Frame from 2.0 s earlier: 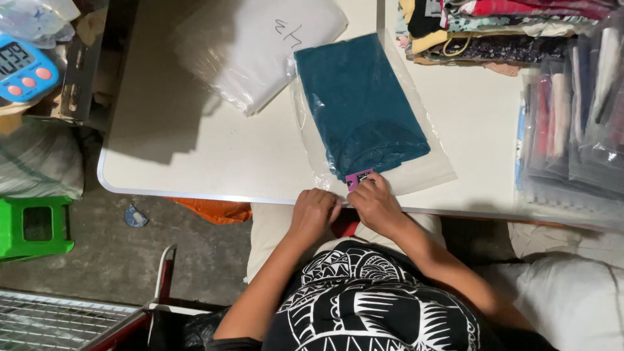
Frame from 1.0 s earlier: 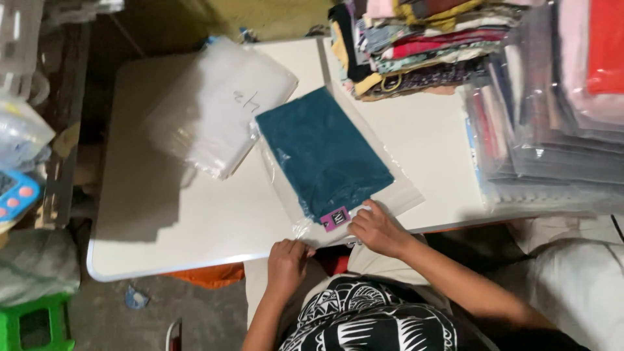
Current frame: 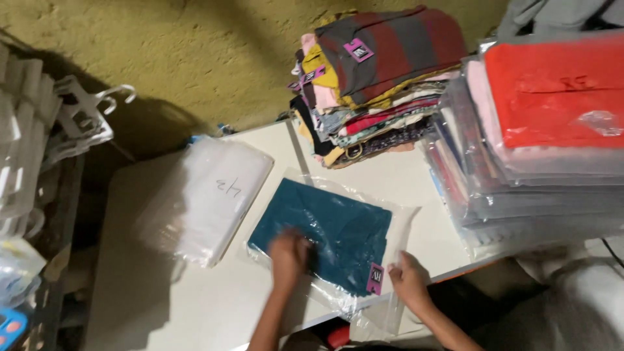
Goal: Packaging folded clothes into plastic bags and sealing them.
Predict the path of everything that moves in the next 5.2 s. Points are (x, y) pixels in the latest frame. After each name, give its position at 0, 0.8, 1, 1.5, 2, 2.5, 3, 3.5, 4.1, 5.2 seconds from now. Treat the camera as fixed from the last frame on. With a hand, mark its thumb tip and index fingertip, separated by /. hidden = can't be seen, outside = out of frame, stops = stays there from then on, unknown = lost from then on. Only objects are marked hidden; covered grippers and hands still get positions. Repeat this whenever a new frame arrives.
teal shirt in clear plastic bag: (324, 234) (438, 145) (605, 88) (609, 91) (597, 88) (584, 84) (584, 84) (584, 84) hidden hidden
maroon and gray striped shirt: (390, 54) (390, 54) (390, 54) (390, 54) (390, 54) (389, 63) (386, 54) (344, 139) (325, 231) (354, 233)
left hand: (302, 241)/(304, 241) (342, 169)/(338, 158) (508, 88)/(484, 87) (506, 106)/(471, 91) (380, 210)/(373, 199) (330, 225)/(330, 221) (332, 225)/(334, 220) (319, 213)/(333, 209) (325, 272)/(307, 255) (222, 220)/(217, 216)
right hand: (392, 262)/(400, 252) (623, 122)/(615, 112) outside outside unknown

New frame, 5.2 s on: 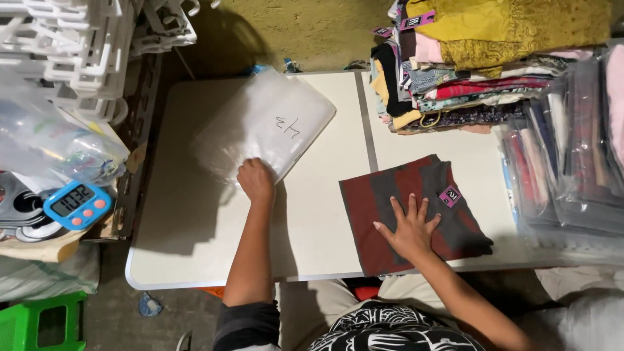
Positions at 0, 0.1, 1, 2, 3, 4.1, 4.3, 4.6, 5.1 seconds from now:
maroon and gray striped shirt: (411, 213) (414, 208) (414, 208) (414, 208) (414, 208) (414, 208) (414, 208) (419, 200) (416, 214)
single clear plastic bag: (273, 132) (273, 132) (292, 86) (292, 208) (286, 206) (283, 205) (282, 206) (287, 199) (295, 197)
left hand: (261, 168)/(256, 163) (262, 164)/(248, 155) (261, 104)/(260, 103) (236, 233)/(240, 228) (341, 230)/(337, 220) (284, 211)/(281, 212) (277, 208)/(273, 208) (291, 207)/(290, 198) (353, 205)/(356, 189)
right hand: (376, 227)/(394, 199) (376, 227)/(394, 199) (373, 223)/(391, 196) (359, 207)/(359, 205) (340, 220)/(341, 225) (346, 228)/(350, 212) (348, 236)/(348, 207) (363, 214)/(363, 201) (384, 242)/(372, 221)

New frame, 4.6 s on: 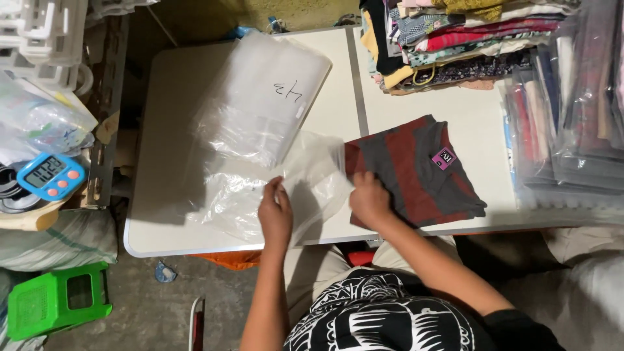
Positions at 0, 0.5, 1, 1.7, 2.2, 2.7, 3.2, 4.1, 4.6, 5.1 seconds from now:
maroon and gray striped shirt: (411, 174) (404, 188) (377, 188) (396, 198) (386, 191) (382, 187) (374, 186) (366, 206) (366, 192) (356, 180)
single clear plastic bag: (278, 180) (283, 178) (294, 152) (361, 132) (357, 136) (365, 129) (363, 135) (347, 145) (350, 141) (342, 143)
left hand: (280, 188)/(279, 179) (344, 182)/(346, 166) (355, 200)/(360, 177) (357, 200)/(349, 194) (324, 196)/(322, 193) (337, 196)/(334, 182) (340, 215)/(335, 196) (310, 214)/(300, 200) (326, 217)/(319, 202) (323, 220)/(316, 203)
right hand: (358, 191)/(358, 178) (378, 219)/(365, 198) (349, 174)/(339, 159) (367, 195)/(391, 162) (340, 179)/(347, 152) (333, 162)/(354, 135) (330, 164)/(342, 133) (333, 209)/(339, 178) (329, 175)/(332, 151) (351, 158)/(361, 130)

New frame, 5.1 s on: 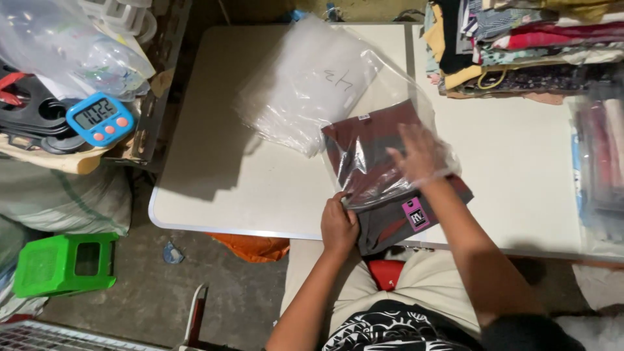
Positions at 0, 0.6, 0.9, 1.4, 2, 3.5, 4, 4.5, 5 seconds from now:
maroon and gray striped shirt: (390, 174) (406, 203) (398, 184) (381, 137) (371, 120) (394, 145) (402, 157) stops
single clear plastic bag: (380, 135) (404, 166) (393, 163) (379, 152) (377, 153) (393, 163) (400, 163) stops
stack of bagged clothes: (603, 166) (603, 166) (603, 166) (603, 166) (603, 166) (603, 166) outside outside outside
left hand: (349, 211)/(344, 193) (348, 224)/(346, 202) (350, 238)/(350, 204) (354, 244)/(349, 205) (351, 246)/(356, 215) (360, 252)/(362, 217) (415, 244)/(384, 189) (518, 223)/(513, 178) (491, 234)/(489, 200)
right hand: (385, 152)/(400, 126) (389, 203)/(400, 172) (379, 172)/(383, 148) (368, 132)/(375, 106) (366, 131)/(380, 104) (381, 189)/(384, 158) outside outside outside

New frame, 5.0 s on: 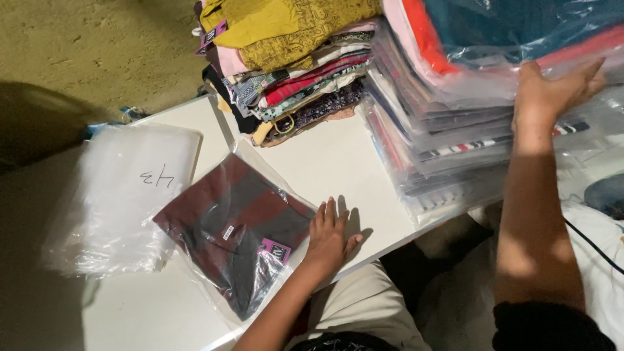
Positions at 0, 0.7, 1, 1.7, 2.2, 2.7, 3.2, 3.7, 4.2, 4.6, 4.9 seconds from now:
maroon and gray striped shirt: (236, 229) (236, 229) (236, 229) (234, 217) (233, 217) (229, 217) (233, 224) (227, 227) (220, 237) (224, 238) (234, 235)
single clear plastic bag: (238, 234) (238, 234) (238, 234) (244, 222) (242, 223) (237, 226) (249, 236) (240, 237) (235, 244) (242, 248) (249, 244)
stack of bagged clothes: (492, 102) (477, 88) (479, 89) (373, 146) stops
left hand: (359, 238)/(346, 209) (352, 247)/(338, 223) (353, 249)/(340, 226) (314, 267)/(293, 233) (283, 274)/(258, 248) (251, 264)/(229, 244) (246, 268)/(228, 248) (264, 322)/(248, 312) (249, 340)/(244, 325) outside (202, 314)/(190, 305)
right hand: (532, 74)/(607, 55) (490, 19)/outside (494, 27)/outside (358, 199)/(356, 186) (337, 223)/(334, 205) (324, 212)/(328, 198) (358, 238)/(352, 216) (359, 242)/(351, 226) (352, 238)/(348, 233) (247, 245)/(237, 211) (250, 244)/(241, 210)

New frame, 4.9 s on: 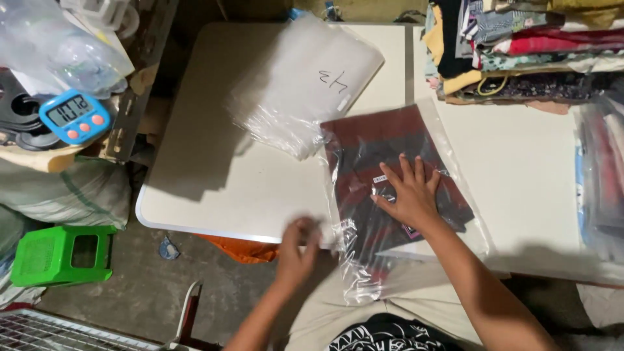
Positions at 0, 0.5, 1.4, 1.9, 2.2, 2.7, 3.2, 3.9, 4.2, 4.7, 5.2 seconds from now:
maroon and gray striped shirt: (390, 183) (390, 171) (392, 168) (380, 162) (380, 142) (396, 138) stops
single clear plastic bag: (396, 199) (396, 198) (392, 191) (378, 181) (375, 162) (390, 157) (387, 151) (383, 144) (378, 144) stops
stack of clear bags marked 43: (306, 86) (304, 81) (220, 161) (243, 163) stops
left hand: (316, 234)/(309, 222) (275, 117)/(273, 125) (226, 222)/(202, 232) (360, 200)/(341, 174) (351, 175)/(333, 149) (362, 242)/(357, 209) (383, 243)/(386, 230) (382, 223)/(387, 215) (425, 220)/(422, 216) (442, 216)/(438, 212) (443, 213)/(436, 212)
right hand: (374, 200)/(383, 165) (375, 198)/(385, 164) (388, 187)/(400, 158) (411, 169)/(423, 150) (408, 149)/(422, 130) (439, 211)/(453, 182) (430, 236)/(428, 222) (441, 224)/(440, 220) (437, 222)/(439, 219) (451, 214)/(451, 213) (448, 215)/(450, 209)

